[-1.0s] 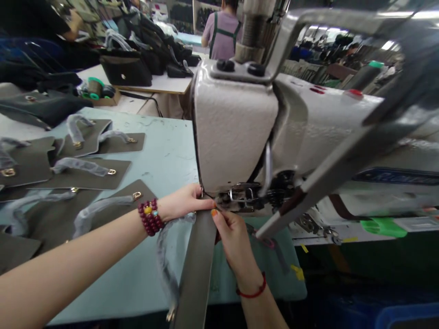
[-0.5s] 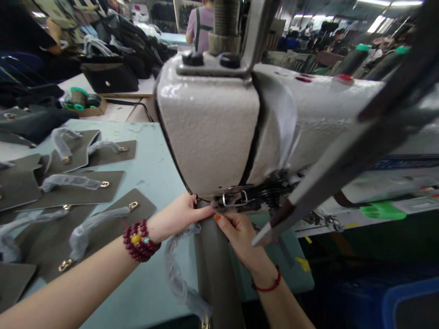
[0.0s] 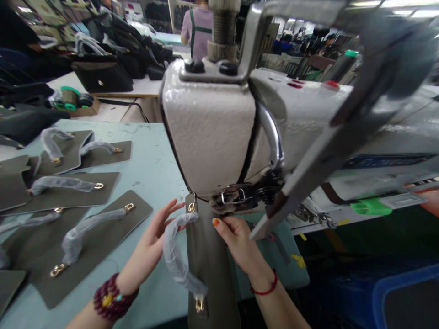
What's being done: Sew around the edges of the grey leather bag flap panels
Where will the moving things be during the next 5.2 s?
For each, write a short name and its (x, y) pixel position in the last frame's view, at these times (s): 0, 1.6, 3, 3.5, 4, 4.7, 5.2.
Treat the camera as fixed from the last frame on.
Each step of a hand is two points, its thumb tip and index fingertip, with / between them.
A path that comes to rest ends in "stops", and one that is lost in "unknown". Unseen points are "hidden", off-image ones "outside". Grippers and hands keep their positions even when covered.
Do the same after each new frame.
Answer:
grey leather flap panel with wrapped handle: (208, 265) (169, 284) (167, 208) stops
grey leather flap panel with wrapped handle: (95, 245) (95, 245) outside outside (165, 296) (193, 311) outside
left hand: (178, 221)/(177, 200) (177, 228)/(180, 218) (122, 316)/(165, 316) outside outside/(186, 312) outside/(219, 315) outside
right hand: (215, 219)/(229, 237) (252, 267)/(244, 250) (243, 285)/(244, 299) (286, 274)/(275, 268) outside/(195, 301) outside outside

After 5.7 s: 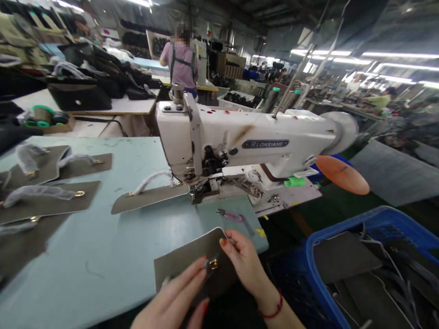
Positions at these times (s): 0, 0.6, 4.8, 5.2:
grey leather flap panel with wrapped handle: (195, 267) (219, 273) hidden hidden
left hand: (197, 297)/(207, 264) (202, 264)/(207, 256) (102, 270)/(118, 265) (126, 252)/(137, 251)
right hand: (220, 239)/(215, 242) (230, 251)/(231, 250) (242, 265)/(241, 285) (224, 263)/(223, 278)

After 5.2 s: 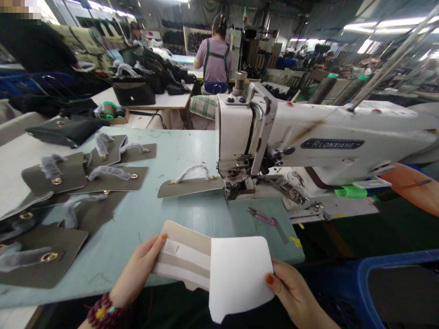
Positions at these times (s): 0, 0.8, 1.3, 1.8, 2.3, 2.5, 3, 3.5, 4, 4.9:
grey leather flap panel with handle and white-backed lining: (214, 270) (207, 251) (212, 250) (212, 280) (207, 268) (207, 267) (210, 266) (211, 265) (217, 264) (211, 275)
left hand: (168, 235)/(175, 236) (183, 254)/(187, 249) (184, 242)/(192, 236) (190, 252)/(194, 251) (202, 271)/(208, 268) (201, 271)/(207, 266) (201, 267)/(204, 271) (204, 270)/(209, 273) (212, 265)/(211, 281) (192, 264)/(190, 282)
right hand: (266, 273)/(260, 287) (227, 234)/(222, 222) (230, 232)/(227, 235) (239, 253)/(236, 265) (213, 262)/(203, 256) (214, 261)/(205, 254) (217, 260)/(211, 256) (215, 258)/(210, 259) (222, 257)/(220, 267) (233, 255)/(230, 262)

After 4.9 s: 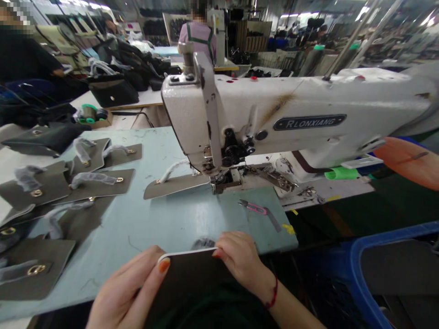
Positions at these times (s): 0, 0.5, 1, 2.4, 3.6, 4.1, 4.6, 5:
grey leather flap panel with handle and white-backed lining: (192, 274) (178, 241) (172, 258) (199, 187) (198, 189) (194, 185) (189, 181) (175, 172)
left hand: (168, 265)/(167, 284) (200, 291)/(207, 277) (182, 278)/(194, 254) (207, 171)/(208, 171) (207, 185)/(206, 188) (204, 177)/(202, 181) unknown
right hand: (215, 251)/(217, 257) (206, 259)/(198, 264) (191, 276)/(178, 284) (213, 185)/(205, 209) (211, 188)/(205, 205) (207, 185)/(198, 199) (206, 187)/(198, 198) (209, 186)/(207, 200)

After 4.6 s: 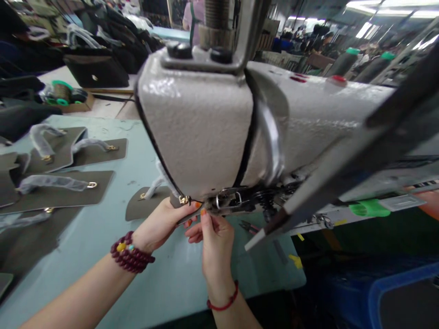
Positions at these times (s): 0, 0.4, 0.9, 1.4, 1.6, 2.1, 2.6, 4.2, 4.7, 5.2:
grey leather flap panel with wrapped handle: (147, 203) (147, 203) (147, 203) (147, 203) (168, 198) (78, 232) (101, 185) hidden hidden hidden
grey leather flap panel with handle and white-backed lining: (182, 203) (164, 192) (166, 231) (171, 240) (171, 240) (171, 240) (171, 240) (147, 234) (153, 232) (153, 232)
pink thread snips: (251, 228) (251, 228) (251, 228) (253, 232) (262, 233) (195, 212) (255, 241) (261, 246) stops
right hand: (204, 211)/(192, 227) (208, 212)/(204, 232) (216, 210)/(221, 230) (257, 235)/(255, 227) (269, 237)/(263, 231) (199, 218)/(202, 217) (256, 246)/(251, 241) (213, 218)/(206, 233) (223, 225)/(207, 230) (213, 228)/(201, 231)

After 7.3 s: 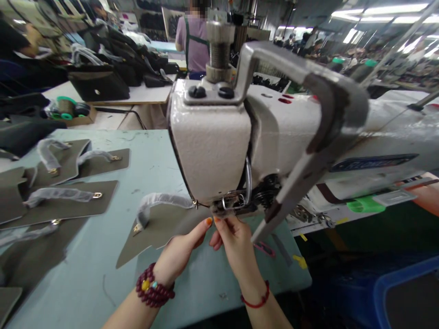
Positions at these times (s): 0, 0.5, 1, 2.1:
grey leather flap panel with handle and white-backed lining: (165, 228) (166, 227) (167, 225) (177, 262)
left hand: (205, 223)/(199, 242) (206, 220)/(201, 239) (208, 212)/(203, 229) unknown
right hand: (216, 215)/(214, 235) (217, 216)/(213, 236) (218, 216)/(212, 232) (212, 221)/(200, 221)

